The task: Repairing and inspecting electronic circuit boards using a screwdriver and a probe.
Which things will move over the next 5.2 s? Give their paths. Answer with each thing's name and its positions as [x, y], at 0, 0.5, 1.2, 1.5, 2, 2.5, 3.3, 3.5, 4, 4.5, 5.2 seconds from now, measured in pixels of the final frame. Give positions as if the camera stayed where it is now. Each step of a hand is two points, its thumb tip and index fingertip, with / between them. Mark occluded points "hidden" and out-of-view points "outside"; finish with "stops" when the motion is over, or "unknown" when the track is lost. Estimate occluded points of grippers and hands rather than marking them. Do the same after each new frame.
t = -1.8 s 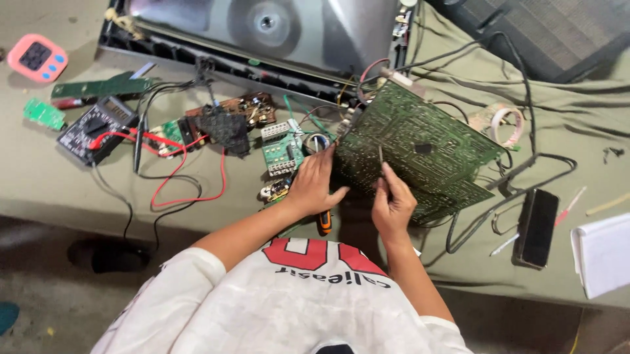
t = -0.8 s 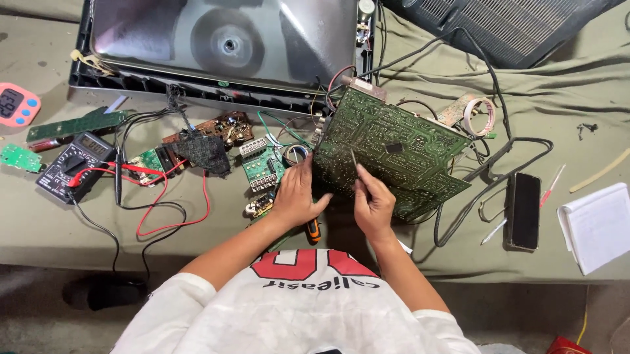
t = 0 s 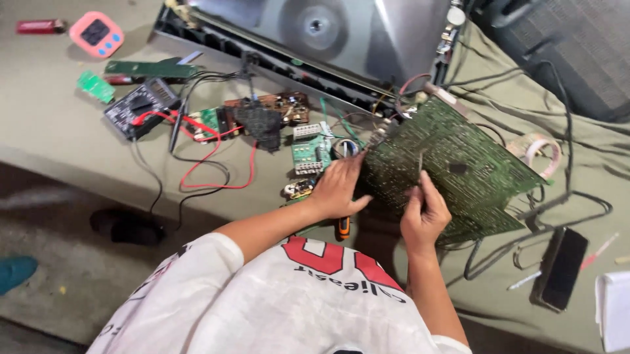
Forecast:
small screwdriver with clear and red handle: [420, 177] [411, 179] [411, 180] [418, 178] [417, 179] [428, 176] [440, 181] [440, 183] [463, 215] [506, 223] [534, 195]
right hand: [420, 190]/[425, 172] [411, 190]/[415, 175] [413, 187]/[415, 173] [417, 188]/[423, 173] [415, 188]/[420, 171] [426, 186]/[433, 170] [440, 191]/[446, 172] [436, 196]/[434, 184] [464, 240]/[463, 211] [474, 247]/[501, 222] [543, 182]/[522, 179]

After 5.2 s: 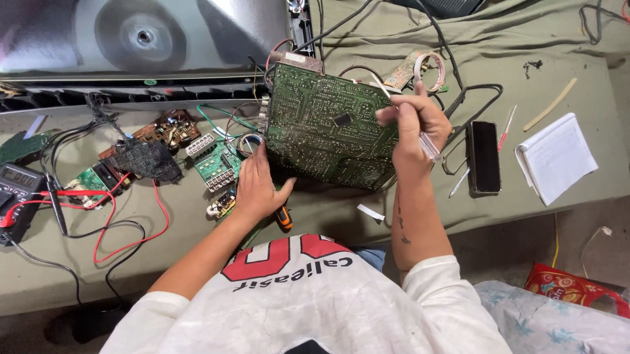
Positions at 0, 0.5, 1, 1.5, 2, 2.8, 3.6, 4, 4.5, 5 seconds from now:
small screwdriver with clear and red handle: [405, 116] [394, 132] [396, 132] [392, 138] [393, 140] [397, 143] [395, 144] stops
right hand: [405, 102]/[390, 106] [398, 118]/[374, 129] [404, 118]/[379, 129] [398, 122]/[375, 135] [398, 125]/[374, 137] [405, 128]/[379, 140] [403, 127]/[379, 141] [406, 129]/[379, 142] stops

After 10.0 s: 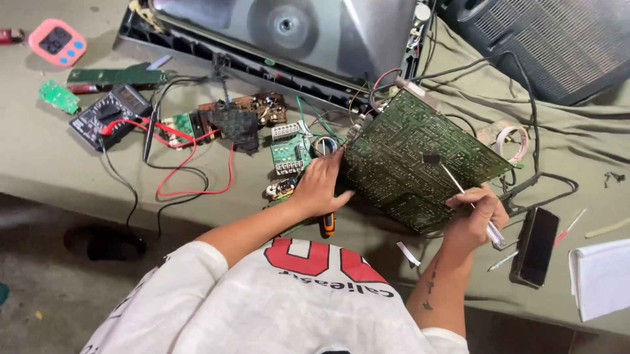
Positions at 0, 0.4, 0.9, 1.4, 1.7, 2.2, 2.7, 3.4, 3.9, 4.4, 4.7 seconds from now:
right hand: [497, 199]/[462, 199] [497, 196]/[462, 199] [495, 194]/[461, 201] [487, 191]/[453, 201] [489, 194]/[455, 199] [483, 192]/[450, 200] [495, 195]/[456, 200] [497, 196]/[458, 199] [492, 194]/[455, 200] stops

